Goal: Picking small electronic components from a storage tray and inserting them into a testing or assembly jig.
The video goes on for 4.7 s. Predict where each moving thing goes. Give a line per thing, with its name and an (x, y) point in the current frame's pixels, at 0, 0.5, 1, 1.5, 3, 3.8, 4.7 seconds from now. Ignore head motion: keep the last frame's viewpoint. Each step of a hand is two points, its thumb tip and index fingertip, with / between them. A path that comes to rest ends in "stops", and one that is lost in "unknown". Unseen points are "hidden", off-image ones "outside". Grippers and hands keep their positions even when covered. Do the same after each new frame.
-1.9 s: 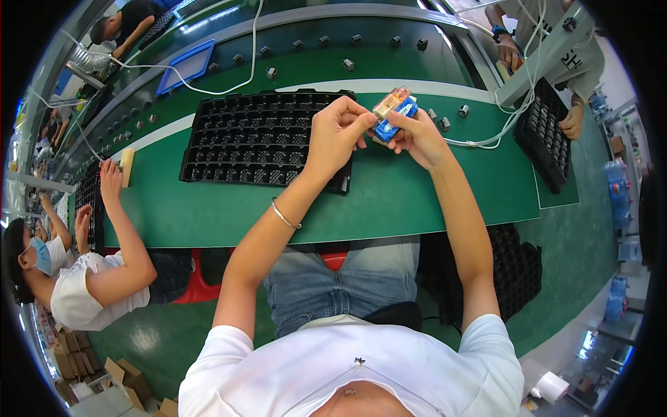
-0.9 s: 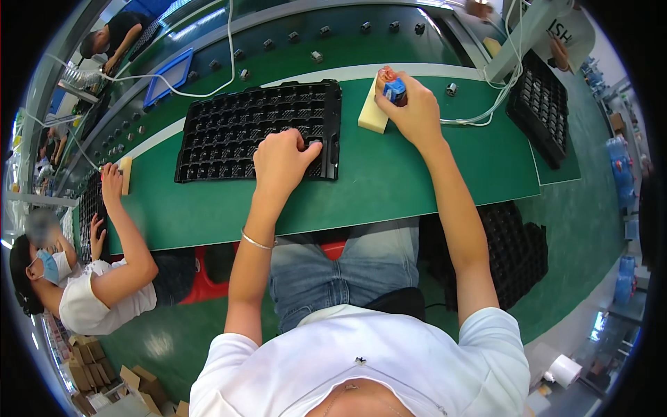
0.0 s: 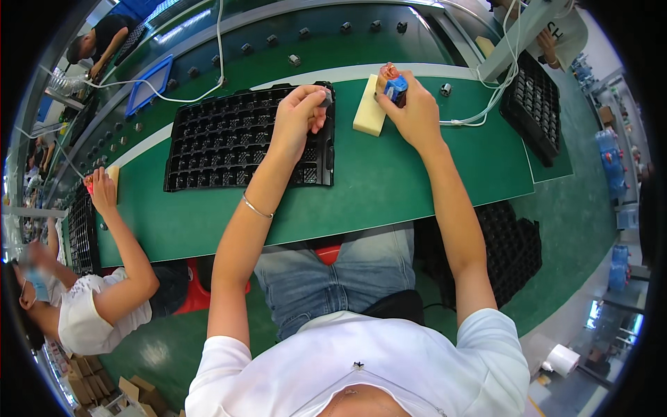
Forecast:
blue battery-powered test jig: (394, 85) (390, 88) (400, 84) (391, 87) (387, 90) (342, 32) (347, 75)
small metal and black component: hidden hidden (372, 96) (370, 103) (365, 101) hidden (300, 55)
left hand: (322, 94)/(327, 96) (318, 92)/(325, 95) (320, 94)/(325, 97) (320, 94)/(326, 96) (320, 94)/(326, 97) (324, 95)/(330, 92) (314, 91)/(313, 85)
right hand: (374, 99)/(390, 83) (376, 100)/(390, 85) (392, 87)/(398, 82) (381, 101)/(397, 96) (377, 101)/(392, 97) (337, 47)/(350, 41) (335, 75)/(336, 69)

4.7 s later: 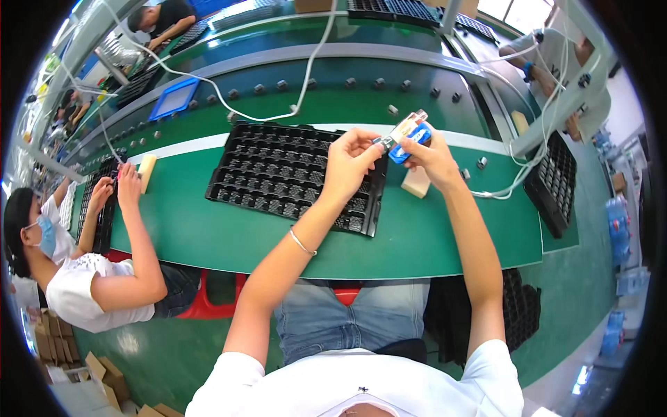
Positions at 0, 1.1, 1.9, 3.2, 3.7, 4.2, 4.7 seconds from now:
blue battery-powered test jig: (410, 138) (445, 148) (445, 160) stops
black plastic compartment tray: (295, 175) (295, 175) (304, 186) (251, 328) (200, 197) (279, 238) (280, 233)
small metal and black component: (384, 143) (419, 147) hidden hidden hidden hidden hidden
left hand: (381, 146)/(380, 140) (390, 175)/(384, 156) (306, 241)/(304, 236) (223, 400)/(195, 382) (218, 316)/(200, 321) (299, 296)/(297, 294) (302, 288)/(299, 288)
right hand: (401, 136)/(400, 129) (436, 150)/(435, 137) (429, 169)/(440, 152) (430, 165)/(443, 150) (430, 166)/(444, 151) (429, 163)/(442, 155) (427, 163)/(440, 164)

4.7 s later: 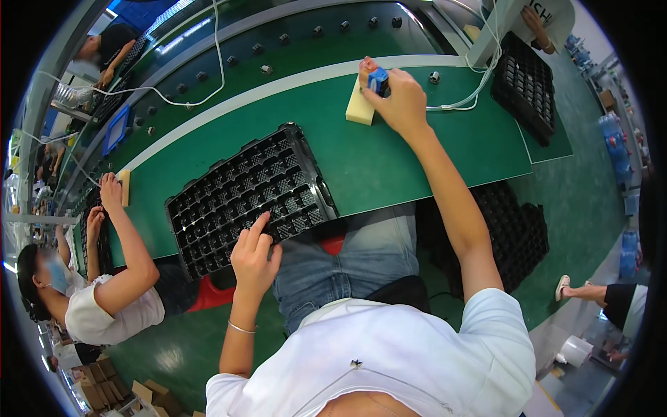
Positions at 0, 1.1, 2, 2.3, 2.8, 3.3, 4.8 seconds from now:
blue battery-powered test jig: (376, 79) (371, 75) (410, 125) (412, 127) (416, 134) stops
black plastic compartment tray: (249, 200) (248, 202) (236, 126) (522, 209) (572, 246) (523, 257) (525, 250)
left hand: (273, 245)/(267, 245) (273, 243)/(267, 245) (225, 225)/(214, 238) (442, 246)/(428, 256) (481, 229)/(510, 222) (387, 141)/(395, 131) (371, 144)/(375, 138)
right hand: (365, 90)/(381, 88) (362, 90)/(379, 88) (401, 143)/(421, 131) (568, 201)/(547, 170) (566, 310)/(570, 303) (500, 287)/(490, 286) (497, 258)/(518, 258)

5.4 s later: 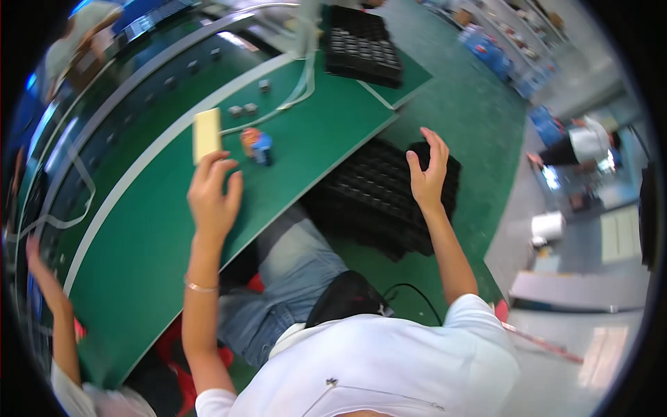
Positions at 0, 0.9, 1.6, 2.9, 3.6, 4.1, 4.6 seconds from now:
blue battery-powered test jig: (257, 146) (213, 110) (212, 116) (196, 66) (247, 63) (206, 111) (204, 122)
small metal and black component: hidden hidden hidden (192, 90) (178, 102) stops
small metal and black component: (236, 109) hidden hidden hidden (211, 98) (185, 137) (186, 138)
left hand: (235, 173)/(231, 166) (209, 161)/(210, 164) (216, 165)/(220, 167) (213, 158)/(211, 158) (220, 103)/(212, 100) (192, 133)/(191, 133) (186, 135)/(183, 138)
right hand: (410, 153)/(425, 133) (203, 127)/(212, 112) (209, 134)/(215, 114) (189, 85)/(199, 73) (245, 48)/(231, 62) (205, 95)/(192, 110) (199, 110)/(195, 124)

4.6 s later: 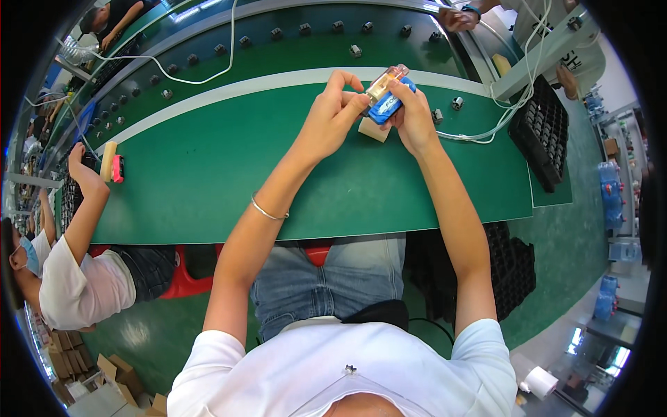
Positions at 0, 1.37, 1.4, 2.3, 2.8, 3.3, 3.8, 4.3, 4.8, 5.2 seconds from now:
blue battery-powered test jig: (390, 95) (398, 94) (399, 94) (395, 94) (395, 93) (444, 83) (400, 92) (400, 90) (398, 94) (407, 106)
small metal and black component: (368, 99) hidden hidden hidden hidden (424, 90) hidden hidden hidden (385, 121)
left hand: (366, 94)/(358, 92) (380, 117)/(380, 122) (380, 117)/(380, 122) (383, 121)/(383, 127) (382, 120)/(383, 126) (384, 123)/(384, 130) (382, 121)/(383, 127) (379, 120)/(382, 128) (366, 107)/(367, 105) (391, 123)/(390, 120)
right hand: (392, 80)/(375, 87) (385, 104)/(399, 84) (385, 104)/(399, 84) (385, 102)/(399, 88) (383, 104)/(397, 87) (421, 82)/(436, 71) (386, 106)/(397, 85) (385, 99)/(396, 81) (385, 104)/(392, 92) (393, 109)/(391, 95)

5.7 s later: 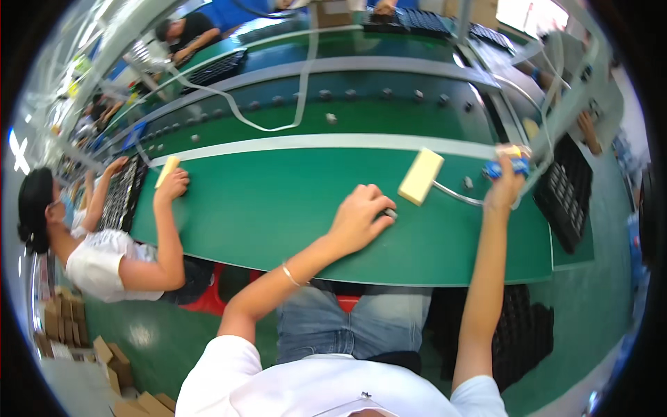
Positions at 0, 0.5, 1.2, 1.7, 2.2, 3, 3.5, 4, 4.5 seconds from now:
blue battery-powered test jig: (509, 163) (511, 162) (477, 159) (435, 167) (435, 167) (437, 163) (431, 160) (466, 145) (432, 161)
small metal and black component: (468, 182) (468, 182) (424, 151) (411, 173) (414, 173) hidden hidden (446, 150) hidden
left hand: (391, 217)/(391, 206) (448, 186)/(459, 168) (430, 156)/(433, 151) (418, 179)/(402, 172) (414, 171)/(405, 168) (389, 157)/(392, 167) unknown
right hand: (502, 154)/(506, 149) (508, 152)/(508, 148) (475, 151)/(470, 143) (437, 160)/(420, 160) (432, 167)/(423, 160) (422, 174)/(437, 161) (419, 173)/(436, 171) (447, 150)/(456, 152) (421, 175)/(436, 165)

